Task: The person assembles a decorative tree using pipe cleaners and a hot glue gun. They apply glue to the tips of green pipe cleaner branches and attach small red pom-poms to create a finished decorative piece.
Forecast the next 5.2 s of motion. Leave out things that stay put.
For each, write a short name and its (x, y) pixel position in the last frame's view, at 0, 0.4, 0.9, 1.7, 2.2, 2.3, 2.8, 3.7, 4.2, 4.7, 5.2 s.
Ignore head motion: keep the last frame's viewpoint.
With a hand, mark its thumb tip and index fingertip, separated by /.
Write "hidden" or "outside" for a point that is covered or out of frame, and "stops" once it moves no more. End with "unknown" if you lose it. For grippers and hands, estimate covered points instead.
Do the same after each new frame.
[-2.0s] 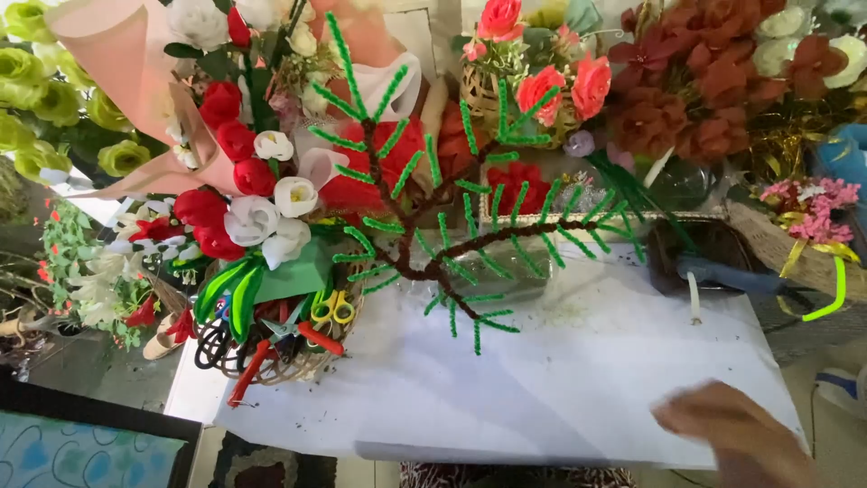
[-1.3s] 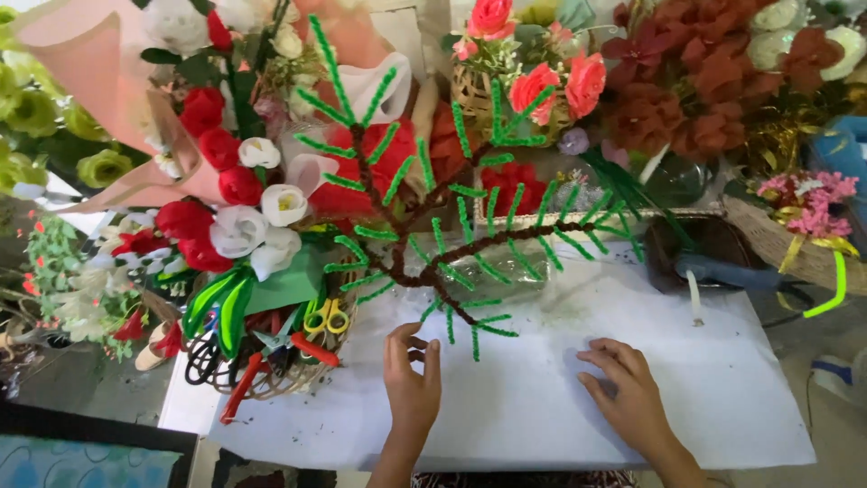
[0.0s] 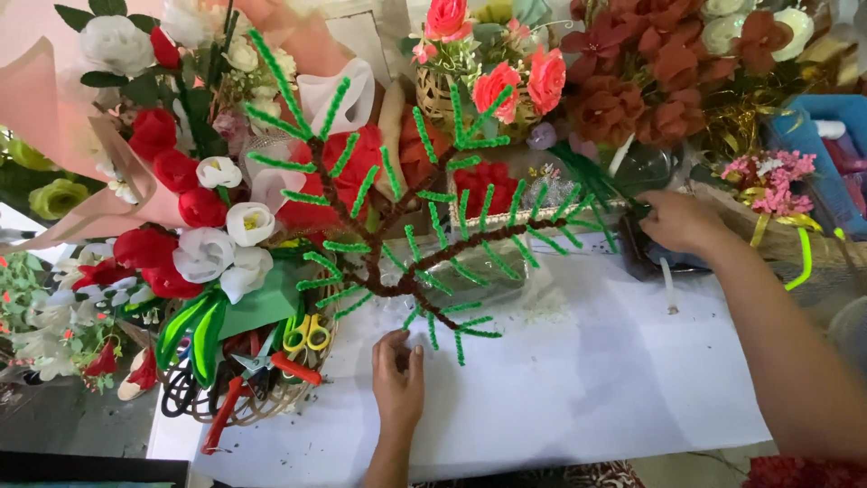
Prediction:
left hand: (416, 349)/(408, 337) (415, 349)/(407, 337) (415, 349)/(408, 338) (415, 350)/(407, 338) (395, 358)/(398, 340) (385, 358)/(392, 342) (377, 357)/(377, 341) (368, 368)/(354, 343) (386, 368)/(375, 340) (381, 377)/(382, 343) (391, 359)/(385, 338)
right hand: (643, 219)/(638, 196) (638, 205)/(625, 185) (621, 198)/(603, 183) (619, 212)/(588, 208) (729, 213)/(718, 206) (755, 257)/(730, 262) (659, 350)/(662, 332) (641, 353)/(641, 346) (662, 350)/(659, 337) (686, 308)/(699, 284) (674, 276)/(669, 238)

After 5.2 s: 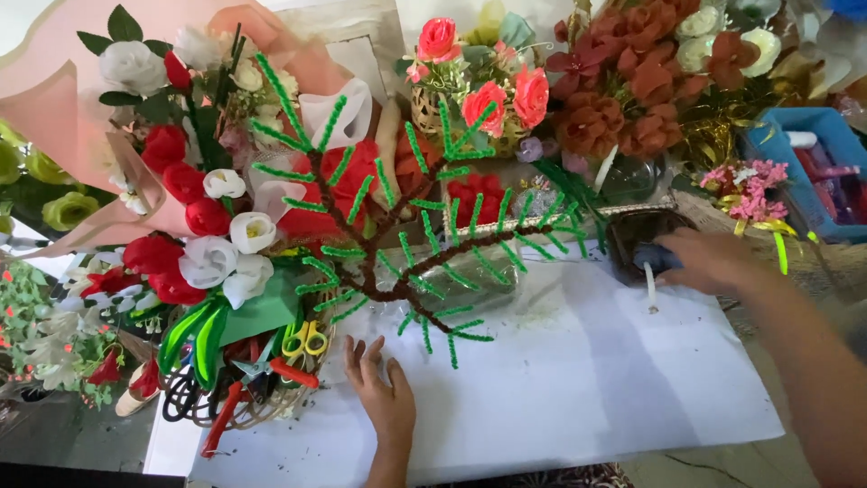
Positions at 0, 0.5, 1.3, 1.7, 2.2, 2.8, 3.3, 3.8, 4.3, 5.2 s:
blue hot glue gun: (667, 256) (690, 231) (735, 252) (817, 258) (742, 259) (730, 252) (731, 245) (769, 234) (740, 226) (762, 206)
right hand: (661, 281)/(656, 245) (685, 252)/(692, 250) (717, 283)/(733, 289) (779, 290)/(778, 272) (714, 284)/(706, 275) (704, 275)/(691, 271) (702, 268)/(698, 273) (743, 269)/(750, 274) (716, 251)/(740, 288) (742, 240)/(731, 248)

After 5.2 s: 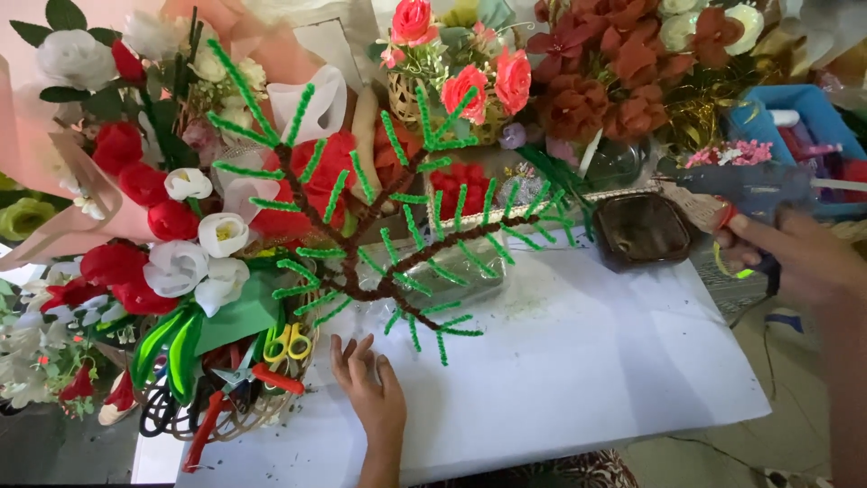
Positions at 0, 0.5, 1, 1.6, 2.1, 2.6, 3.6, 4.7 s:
blue hot glue gun: (756, 187) (761, 190) (760, 187) (761, 190) (747, 194) (709, 215) (652, 244) (675, 252)
brown and green pipe cleaner tree: (375, 287) (375, 287) (375, 287) (375, 287) (375, 287) (375, 287) (377, 292) (344, 308)
left hand: (379, 361)/(373, 340) (379, 360)/(373, 340) (379, 360)/(373, 341) (379, 360)/(373, 341) (379, 361)/(373, 341) (381, 361)/(375, 341) (409, 341)/(375, 281) (385, 338)/(353, 287)
right hand: (731, 221)/(719, 229) (733, 222)/(726, 230) (731, 219)/(717, 220) (731, 221)/(730, 233) (717, 226)/(733, 248) (683, 242)/(706, 260) (661, 260)/(653, 235) unknown

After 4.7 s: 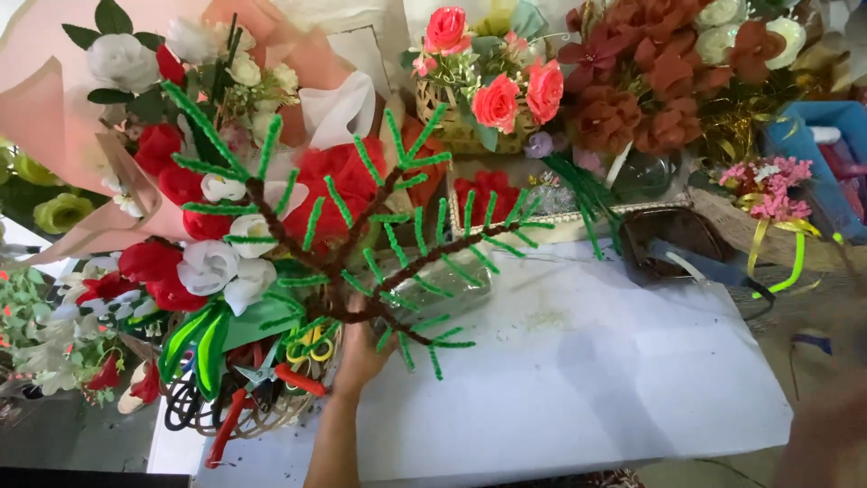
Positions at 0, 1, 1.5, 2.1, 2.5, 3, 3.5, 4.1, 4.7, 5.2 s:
brown and green pipe cleaner tree: (363, 308) (362, 303) (363, 303) (362, 302) (361, 300) (359, 301) (361, 296) (367, 295) (377, 289) (377, 289)
handful of small red pom-poms: (485, 197) (485, 197) (481, 194) (484, 192) (474, 193) (485, 180) (524, 236) (519, 272) (519, 275) (511, 272)

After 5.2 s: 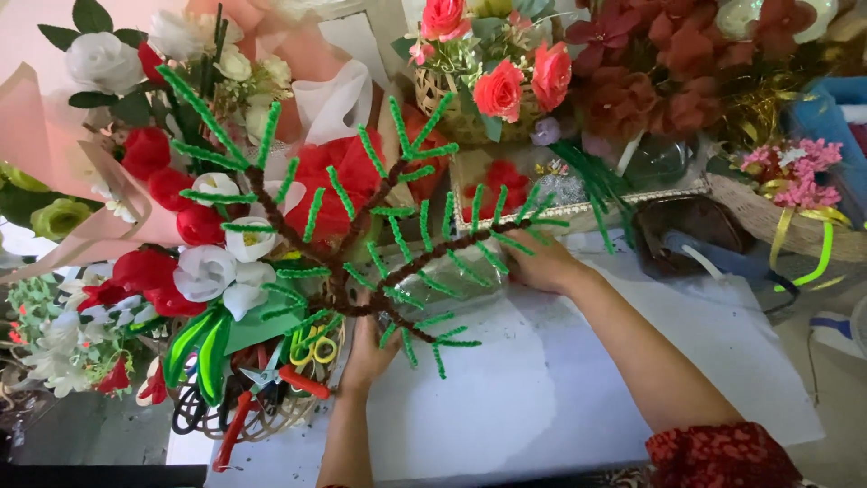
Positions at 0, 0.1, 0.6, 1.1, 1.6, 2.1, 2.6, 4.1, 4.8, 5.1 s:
handful of small red pom-poms: (518, 268) (518, 269) (542, 282) (555, 270) (551, 290) (551, 289) (551, 289) (549, 282) (545, 280) (557, 283)
left hand: (400, 335)/(381, 288) (401, 333)/(378, 286) (412, 328)/(384, 279) (417, 328)/(389, 278) (432, 330)/(379, 275) (413, 356)/(360, 317) (435, 391)/(413, 358) (416, 395)/(408, 373) stops
right hand: (512, 265)/(501, 255) (514, 267)/(503, 253) (538, 294)/(532, 263) (547, 274)/(546, 250) (571, 306)/(572, 275) (524, 421)/(512, 390) (585, 296)/(567, 281) (559, 310)/(549, 277) (548, 293)/(536, 263) (587, 297)/(576, 273)

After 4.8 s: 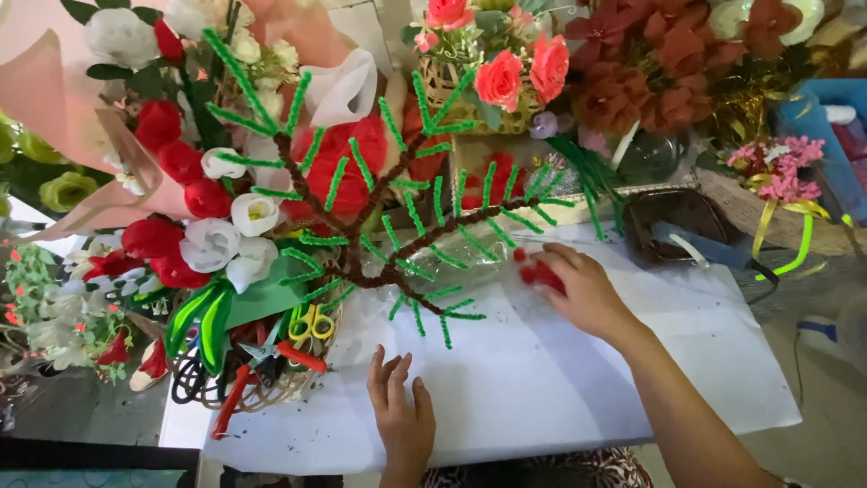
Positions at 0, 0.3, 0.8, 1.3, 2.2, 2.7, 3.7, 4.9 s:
handful of small red pom-poms: (540, 274) (551, 276) (557, 282) (548, 279) (551, 280) (560, 276) (545, 277) (556, 285)
left hand: (414, 380)/(409, 357) (413, 381)/(409, 358) (411, 381)/(409, 359) (531, 393)/(533, 364) (572, 350)/(548, 308) (571, 350)/(558, 304) (558, 338)/(539, 299) (514, 325)/(508, 289)
right hand: (543, 286)/(532, 257) (580, 291)/(571, 268) (592, 310)/(589, 283) (581, 301)/(566, 288) (552, 263)/(553, 254) (583, 258)/(581, 254) (576, 267)/(573, 260) (552, 342)/(544, 323)

